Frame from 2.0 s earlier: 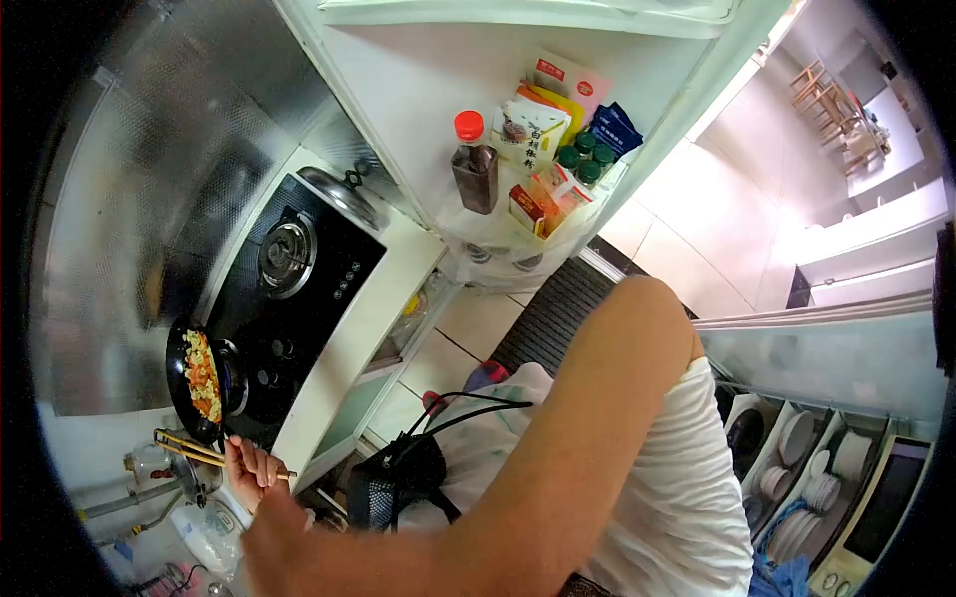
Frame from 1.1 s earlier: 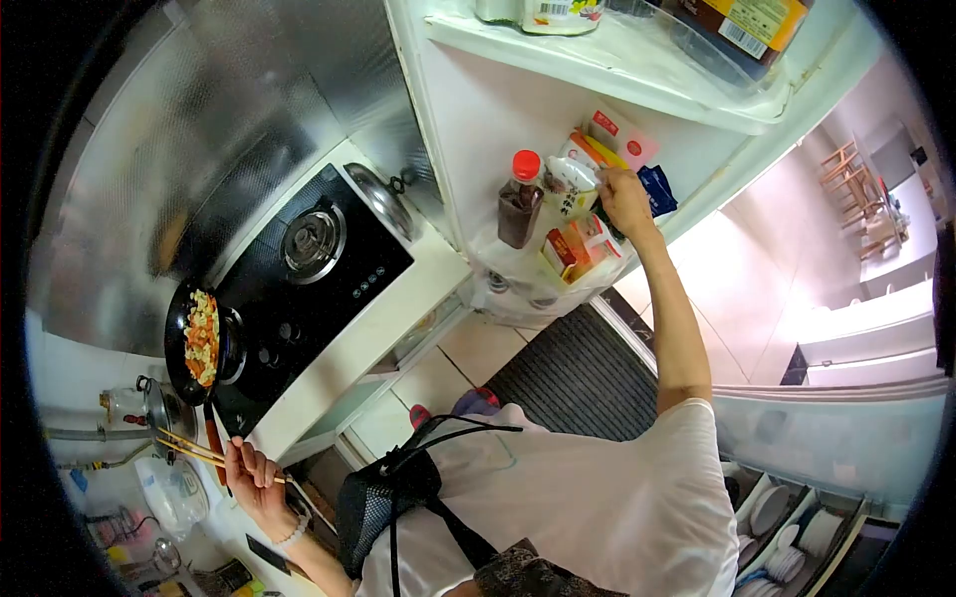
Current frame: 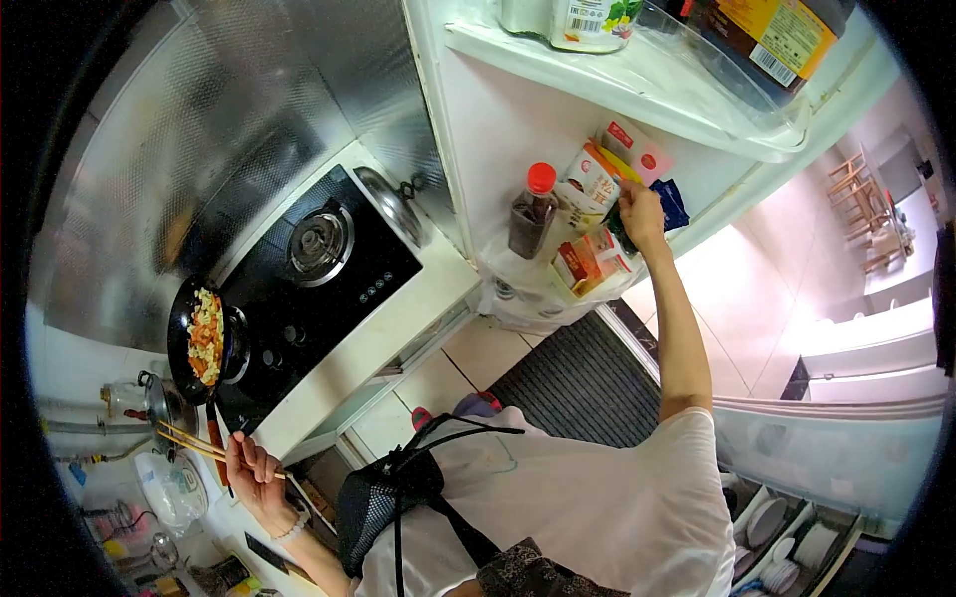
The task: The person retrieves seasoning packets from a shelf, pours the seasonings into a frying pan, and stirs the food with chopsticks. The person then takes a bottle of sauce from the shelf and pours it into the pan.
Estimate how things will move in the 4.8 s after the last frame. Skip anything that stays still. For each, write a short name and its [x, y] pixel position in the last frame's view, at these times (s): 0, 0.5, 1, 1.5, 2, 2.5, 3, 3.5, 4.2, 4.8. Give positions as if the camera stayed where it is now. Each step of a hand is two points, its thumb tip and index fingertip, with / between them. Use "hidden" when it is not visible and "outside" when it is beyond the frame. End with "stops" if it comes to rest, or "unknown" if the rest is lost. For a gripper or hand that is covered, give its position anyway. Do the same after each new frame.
wooden chopsticks: [218, 454] [220, 456] [221, 448] [214, 448] [243, 379] [174, 432] [140, 407] [142, 405] [179, 524] [202, 555]
orange and white seasoning packet: [592, 178] [590, 173] [590, 172] [633, 192] [264, 438] [167, 469] [127, 438] [137, 385] [154, 330] [138, 363]
left hand: [227, 439]/[239, 435] [227, 443]/[240, 437] [229, 435]/[240, 430] [234, 439]/[248, 428] [298, 428]/[298, 398] [222, 463]/[221, 460] [164, 431]/[163, 420] [157, 431]/[164, 425] [186, 503]/[190, 498] [206, 531]/[208, 524]
right hand: [628, 198]/[622, 181] [622, 199]/[614, 185] [601, 188]/[606, 183] [670, 193]/[673, 197] [343, 351]/[346, 343] [178, 398]/[174, 386] [183, 416]/[161, 398] [171, 366]/[171, 352] [180, 320]/[183, 307] [157, 344]/[163, 334]

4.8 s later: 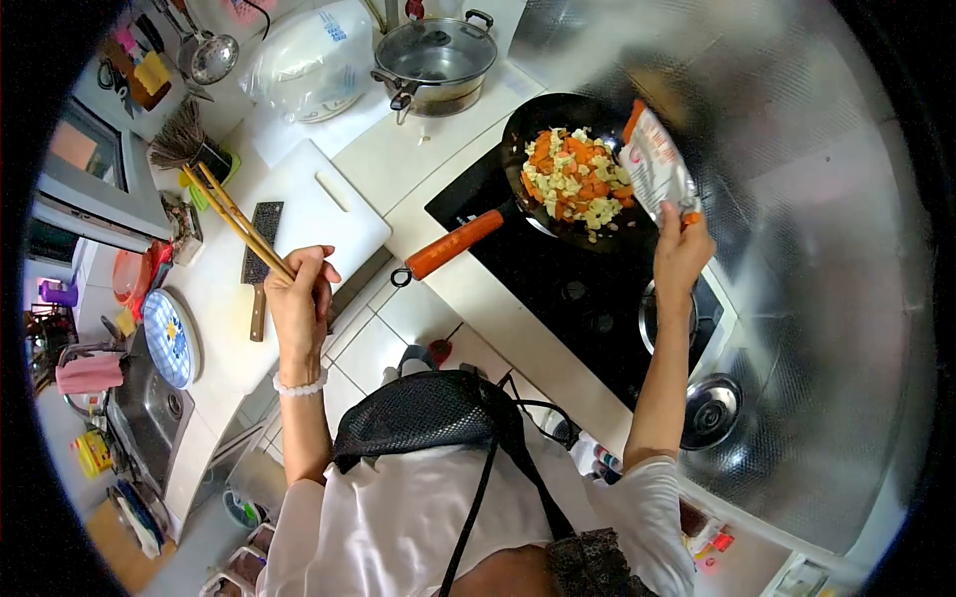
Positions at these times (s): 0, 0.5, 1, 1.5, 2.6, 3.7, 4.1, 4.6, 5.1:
wooden chopsticks: [251, 239] [253, 222] [265, 199] [258, 204] [261, 197] [287, 192] [294, 193] [298, 191] [300, 179]
orange and white seasoning packet: [657, 164] [645, 147] [686, 170] [655, 142] [637, 188] [647, 203] [643, 198] [643, 182] [656, 210]
left hand: [314, 250]/[329, 253] [311, 237]/[325, 240] [323, 220]/[336, 227] [316, 226]/[327, 231] [317, 226]/[329, 232] [347, 224]/[358, 233] [349, 227]/[362, 234] [353, 226]/[366, 237] [357, 221]/[369, 229]
right hand: [668, 202]/[675, 214] [658, 181]/[668, 188] [690, 200]/[697, 214] [668, 177]/[678, 182] [653, 233]/[663, 223] [656, 240]/[673, 227] [651, 240]/[666, 224] [657, 226]/[673, 216] [664, 253]/[676, 243]

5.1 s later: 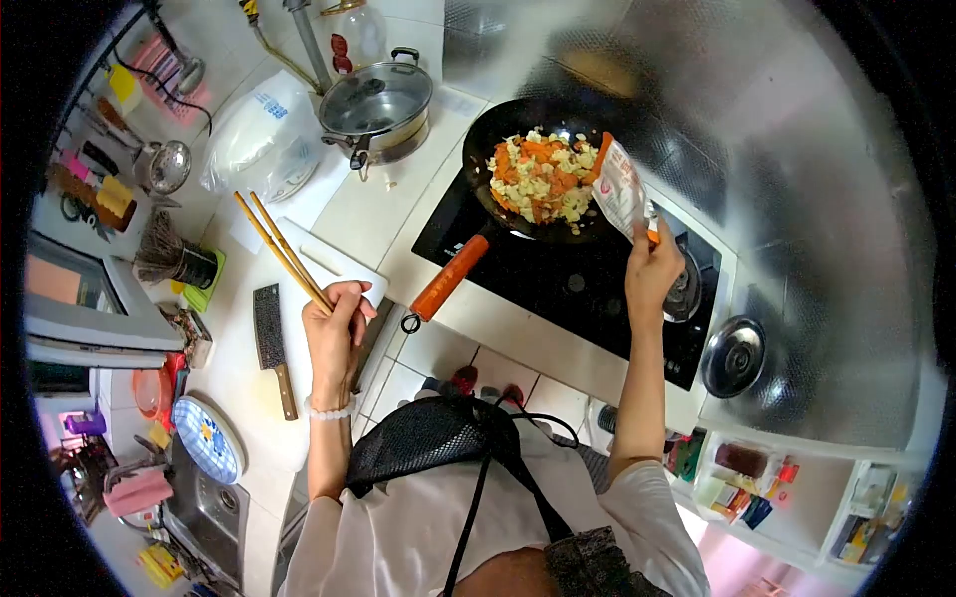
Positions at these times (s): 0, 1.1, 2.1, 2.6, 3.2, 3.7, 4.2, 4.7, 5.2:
wooden chopsticks: [291, 263] [699, 378] [697, 439] [622, 431] [656, 429] [641, 429] [708, 402] [623, 310] [546, 226]
orange and white seasoning packet: [623, 188] [718, 400] [786, 529] [773, 477] [779, 483] [782, 479] hidden hidden hidden
white and olive pepper packet: hidden [773, 500] [773, 500] [773, 500] [773, 500] [774, 489] [790, 524] hidden hidden
left hand: [355, 285]/[368, 289] [691, 416]/[680, 416] [684, 469]/[670, 467] [620, 457]/[612, 459] [651, 458]/[640, 458] [641, 459]/[628, 457] [714, 423]/[713, 426] [625, 309]/[643, 337] [417, 291]/[417, 275]
right hand: [643, 225]/[651, 212] [701, 426]/[699, 405] [781, 533]/[775, 530] [769, 481]/[771, 479] [764, 487]/[768, 483] [781, 490]/[783, 492] [697, 481]/[715, 478] [620, 346]/[631, 333] [565, 240]/[564, 229]

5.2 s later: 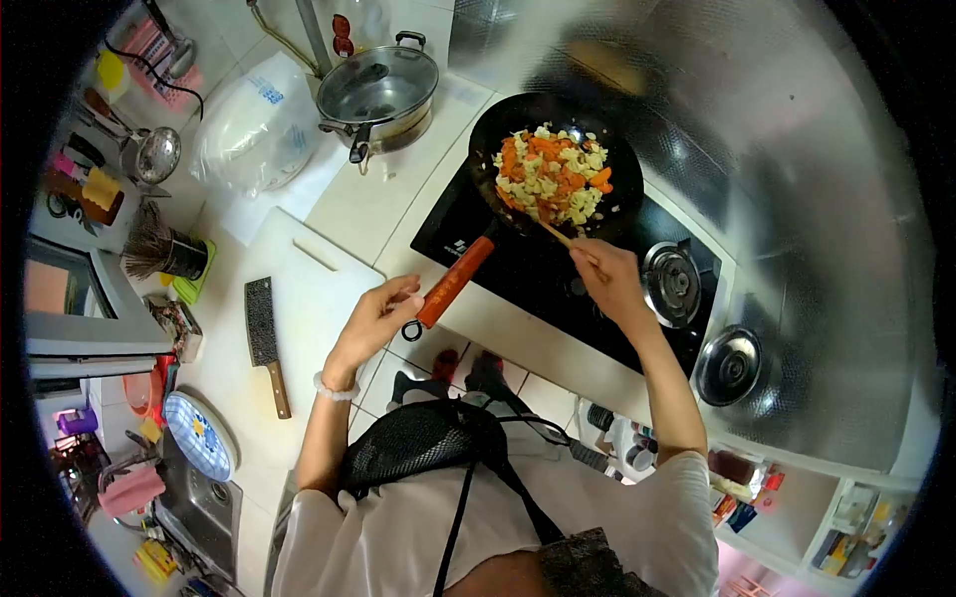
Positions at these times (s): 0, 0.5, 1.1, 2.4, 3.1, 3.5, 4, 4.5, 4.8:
wooden chopsticks: [559, 236] [637, 175] [563, 187] [631, 157] [580, 154] [578, 155] [572, 182] [593, 197] [636, 185]
left hand: [421, 300]/[419, 280] [449, 306]/[441, 284] stops
right hand: [577, 252]/[576, 240] [647, 176]/[642, 173] [580, 180]/[573, 179] [658, 149]/[650, 152] [606, 126]/[597, 140] [594, 139]/[587, 149] [585, 178]/[576, 178] [614, 189]/[610, 195] [665, 171]/[655, 179]

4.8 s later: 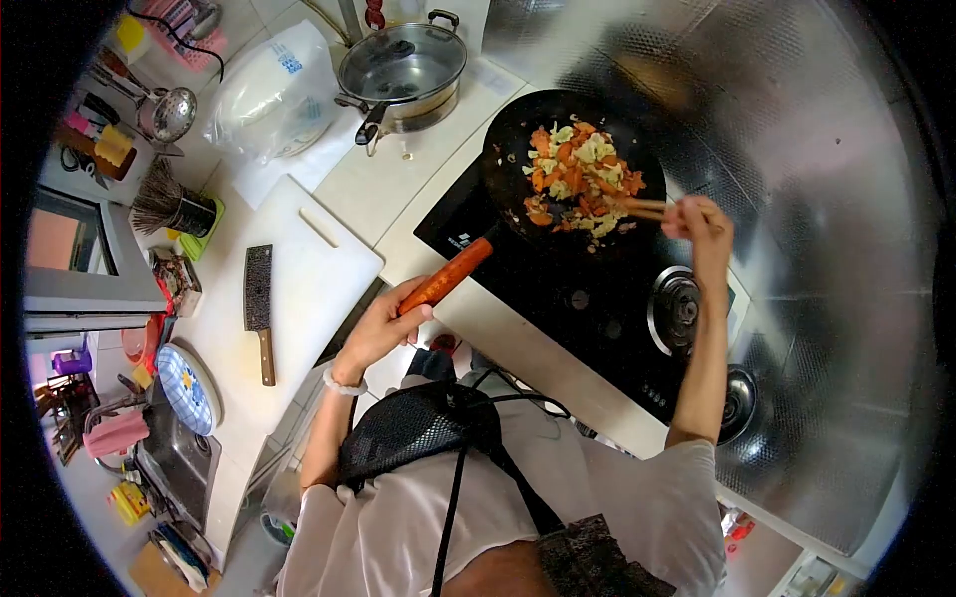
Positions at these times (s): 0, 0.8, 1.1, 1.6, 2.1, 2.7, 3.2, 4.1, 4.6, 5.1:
wooden chopsticks: [654, 209] [619, 179] [686, 203] [643, 249] [667, 194] [599, 173] [616, 169] [606, 154] [597, 137] [532, 156]
right hand: [689, 199]/[676, 205] [635, 163]/[629, 170] [717, 192]/[707, 202] [686, 227]/[675, 234] [697, 191]/[688, 194] [631, 163]/[624, 166] [638, 151]/[631, 159] [632, 129]/[629, 139] [628, 116]/[622, 127] [563, 150]/[558, 154]

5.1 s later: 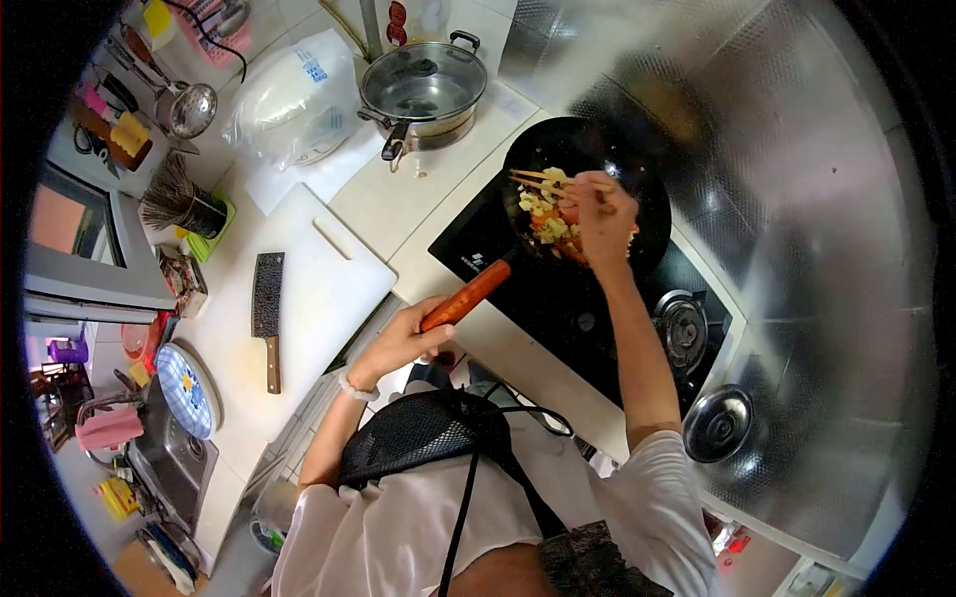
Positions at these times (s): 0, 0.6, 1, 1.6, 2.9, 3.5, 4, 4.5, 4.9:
wooden chopsticks: [556, 184] [594, 224] [587, 253] [627, 219] [613, 176] [644, 220] [646, 243] [592, 215] [658, 209]
right hand: [586, 180]/[580, 183] [592, 231]/[594, 226] [597, 265]/[598, 255] [639, 229]/[640, 226] [627, 179]/[621, 182] [666, 209]/[659, 211] [674, 224]/[667, 231] [623, 215]/[615, 215] [679, 214]/[673, 212]

